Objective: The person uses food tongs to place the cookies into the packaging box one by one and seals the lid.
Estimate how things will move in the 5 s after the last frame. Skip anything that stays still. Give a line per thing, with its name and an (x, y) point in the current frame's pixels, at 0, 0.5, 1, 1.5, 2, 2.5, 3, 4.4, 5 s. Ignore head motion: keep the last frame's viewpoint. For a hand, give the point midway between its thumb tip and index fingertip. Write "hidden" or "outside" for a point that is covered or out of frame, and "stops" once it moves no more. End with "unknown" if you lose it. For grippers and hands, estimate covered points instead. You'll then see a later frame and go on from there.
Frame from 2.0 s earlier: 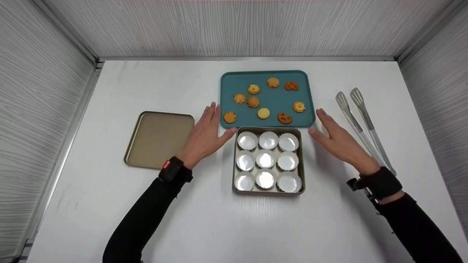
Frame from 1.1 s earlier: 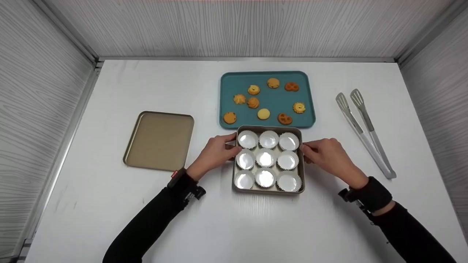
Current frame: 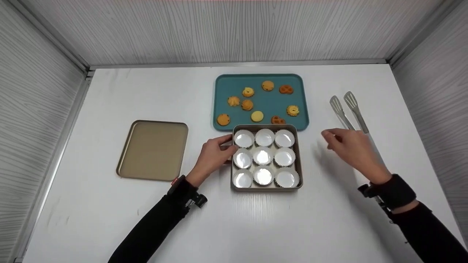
metal food tongs: (356, 126) (359, 130) (359, 131) (363, 128) (349, 123) (334, 128) (330, 127) (329, 128) (314, 131)
yellow ring-shaped cookie: (293, 110) (293, 110) (293, 110) (293, 110) (293, 110) (293, 110) (293, 110) (295, 107) (275, 108)
right hand: (319, 130) (357, 129) (356, 141) (362, 135) (349, 126) (332, 132) (328, 132) (327, 132) (314, 136)

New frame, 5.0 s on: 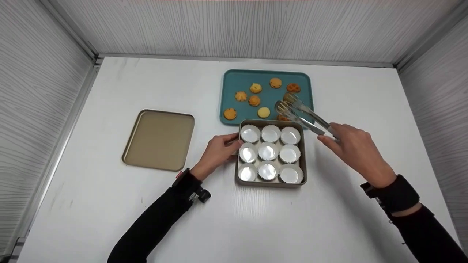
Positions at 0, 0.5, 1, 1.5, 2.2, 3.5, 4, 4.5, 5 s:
metal food tongs: (323, 128) (301, 136) (292, 141) (289, 139) (317, 124) (325, 106) (322, 103) (318, 103) (318, 104)
yellow ring-shaped cookie: (284, 104) (260, 118) (251, 132) (248, 132) (249, 136) stops
right hand: (321, 134) (302, 138) (295, 143) (290, 142) (315, 127) (325, 113) (322, 109) (317, 108) (316, 110)

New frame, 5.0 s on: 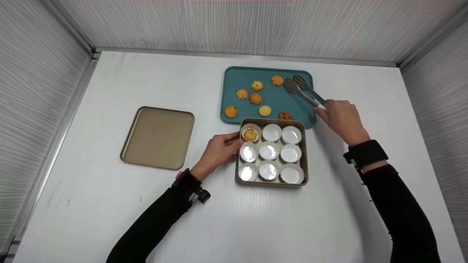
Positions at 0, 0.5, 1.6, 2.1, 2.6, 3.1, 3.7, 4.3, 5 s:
metal food tongs: (320, 103) (323, 103) (330, 118) (325, 129) (324, 144) (320, 146) (313, 144) (310, 142) (314, 142)
brown pretzel-shaped cookie: (294, 84) (296, 83) (292, 94) (284, 106) (281, 124) (277, 130) (273, 131) (270, 130) (269, 134)
right hand: (318, 109) (319, 109) (326, 121) (324, 133) (325, 147) (321, 148) (316, 146) stops

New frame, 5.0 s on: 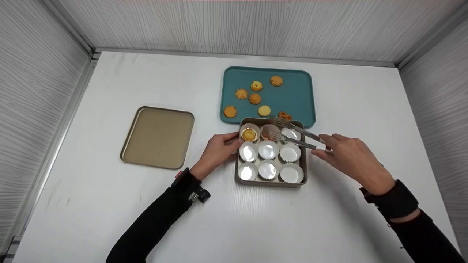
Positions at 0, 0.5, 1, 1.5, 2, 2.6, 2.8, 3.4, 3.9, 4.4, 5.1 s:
metal food tongs: (313, 142) (331, 122) (332, 125) (329, 126) (329, 118) (325, 120) (324, 120) (322, 121) (323, 122) (330, 125) (339, 143)
brown pretzel-shaped cookie: (284, 116) (284, 116) (284, 116) (284, 116) (286, 106) (286, 106) (286, 106) (289, 104) (291, 104) (295, 105) (296, 123)
right hand: (314, 144) (331, 128) (331, 131) (328, 131) (327, 125) (323, 122) (322, 122) (320, 125) (321, 127) (329, 131) (339, 145)

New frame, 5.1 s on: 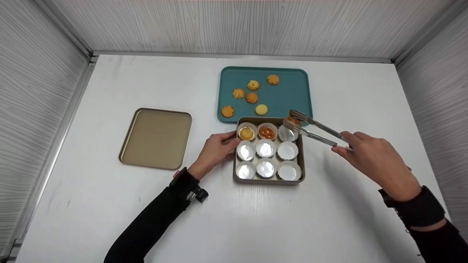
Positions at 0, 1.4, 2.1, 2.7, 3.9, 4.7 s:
metal food tongs: (336, 140) (327, 141) (322, 122) (304, 107) (290, 105) (290, 105)
brown pretzel-shaped cookie: (292, 121) (284, 135) stops
right hand: (335, 142) (329, 142) (318, 122) (302, 107) (288, 107) (290, 111)

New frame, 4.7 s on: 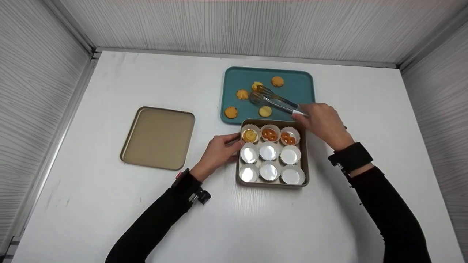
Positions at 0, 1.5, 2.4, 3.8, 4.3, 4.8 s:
metal food tongs: (295, 108) (307, 145) (298, 154) (310, 119) (296, 107) (285, 101)
round golden swirl cookie: (258, 94) (260, 134) (250, 152) stops
right hand: (295, 114) (310, 147) (298, 154) (306, 120) (294, 108) (282, 104)

